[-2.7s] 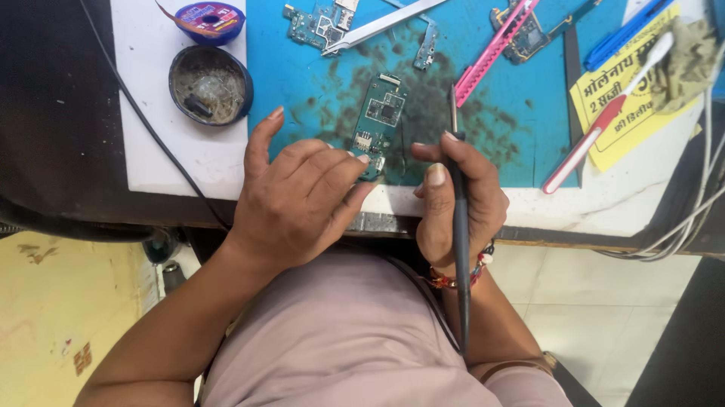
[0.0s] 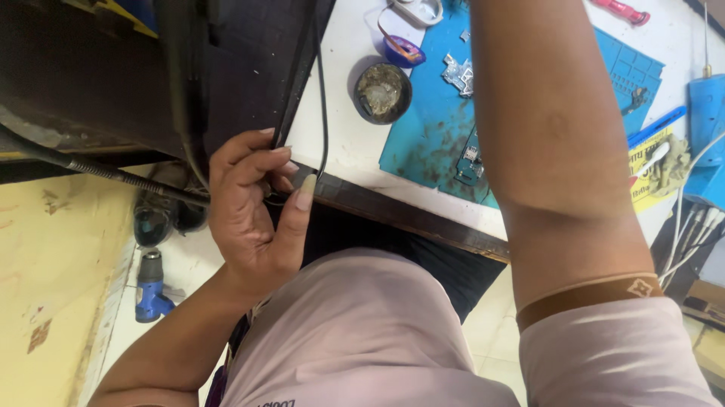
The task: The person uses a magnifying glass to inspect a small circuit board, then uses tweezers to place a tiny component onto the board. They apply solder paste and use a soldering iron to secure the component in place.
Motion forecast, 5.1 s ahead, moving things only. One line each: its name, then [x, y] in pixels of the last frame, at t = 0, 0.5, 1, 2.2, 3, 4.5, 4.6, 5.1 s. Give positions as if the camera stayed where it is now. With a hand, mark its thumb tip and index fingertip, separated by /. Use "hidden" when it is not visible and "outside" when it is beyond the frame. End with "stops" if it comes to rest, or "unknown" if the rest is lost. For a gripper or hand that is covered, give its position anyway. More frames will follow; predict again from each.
white pocket magnifier: [419, 9] hidden hidden [494, 175] [493, 172] [491, 178] stops
left hand: [303, 193]/[280, 160] [321, 202]/[279, 151] [411, 236]/[416, 230] [460, 182]/[484, 148] [460, 182]/[483, 146] [460, 181]/[480, 153] stops

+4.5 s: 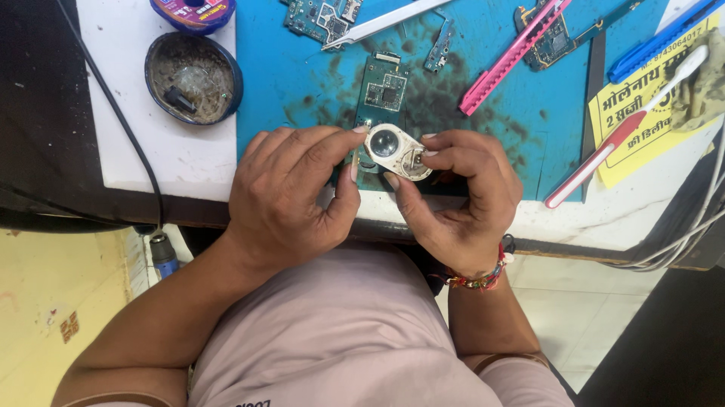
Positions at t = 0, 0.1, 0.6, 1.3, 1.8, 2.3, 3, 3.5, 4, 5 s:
white pocket magnifier: [399, 151] [398, 152] [397, 152] [397, 147] [558, 128] [555, 141] stops
black and yellow hot air gun: hidden hidden hidden hidden hidden hidden [214, 174] [180, 187] [361, 52] [356, 109]
metal tweezers: [387, 20] [387, 20] [387, 20] [387, 20] [387, 20] [387, 20] [387, 20] [398, 69] [584, 213] [453, 208]
left hand: [345, 167]/[357, 129] [346, 166]/[357, 130] [345, 166]/[354, 129] [344, 165]/[356, 129] outside outside [142, 317]/[108, 199] [149, 322]/[144, 277] outside/[364, 56] [347, 18]/[355, 80]
right hand: [397, 174]/[435, 156] [397, 175]/[435, 156] [396, 176]/[434, 157] [396, 171]/[435, 155] [539, 149]/[580, 151] [316, 286]/[315, 291] [217, 321]/[169, 319] [448, 48]/[432, 29] [565, 169]/[578, 179] [430, 178]/[446, 167]

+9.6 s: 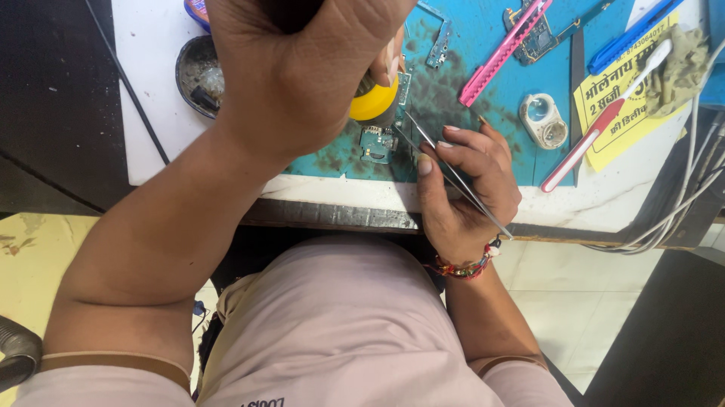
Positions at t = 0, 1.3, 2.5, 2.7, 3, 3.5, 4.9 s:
left hand: outside/[393, 47] outside/[392, 41] outside/[403, 35] outside/[404, 34] outside/[398, 41] outside/[392, 45] outside

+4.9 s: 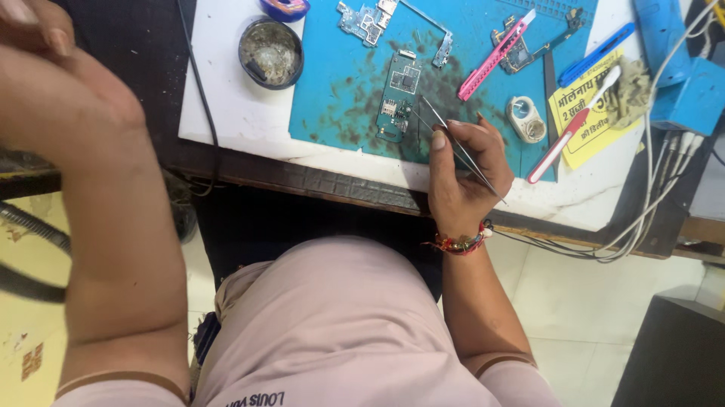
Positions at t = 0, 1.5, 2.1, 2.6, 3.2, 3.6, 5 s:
green circuit board: [399, 96] [399, 96] [399, 96] [413, 89] [421, 90] [416, 97] [413, 89]
black and yellow hot air gun: hidden [3, 42] outside hidden hidden hidden hidden
metal tweezers: [460, 150] hidden [492, 139] [486, 158] [483, 154] [472, 164] [452, 161]
left hand: outside/[24, 49] [81, 89]/[3, 46] [354, 165]/[337, 124] [414, 147]/[399, 73] [382, 141]/[400, 80] [386, 145]/[385, 93] [379, 141]/[385, 118]
right hand: [440, 135]/[452, 130] [454, 14]/outside [482, 143]/[495, 105] [486, 150]/[486, 122] [480, 152]/[490, 127] [460, 155]/[469, 138] [435, 145]/[448, 140]

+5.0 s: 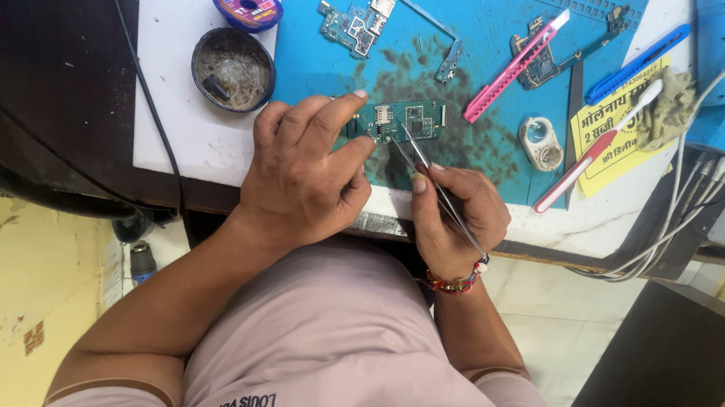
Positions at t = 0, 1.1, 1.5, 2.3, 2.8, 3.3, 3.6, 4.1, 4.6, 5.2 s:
metal tweezers: [441, 193] [441, 193] [440, 193] [451, 190] [456, 211] [432, 180] [411, 191] [406, 186] stops
round black tin of solder paste: [232, 70] [232, 70] [232, 70] [232, 70] [225, 67] [314, 122] [342, 131] stops
left hand: [358, 166]/[365, 143] [359, 167]/[365, 143] [358, 167]/[364, 142] [351, 170]/[359, 147] [257, 101]/[177, 44] [340, 159]/[286, 85] [358, 164]/[313, 100] [358, 161]/[316, 101] [359, 162]/[315, 101] [352, 163]/[317, 98]
right hand: [423, 173]/[437, 170] [421, 175]/[434, 171] [422, 175]/[433, 172] [441, 175]/[454, 167] [437, 187]/[442, 184] [413, 178]/[435, 155] [390, 172]/[400, 162] [384, 170]/[394, 160] stops

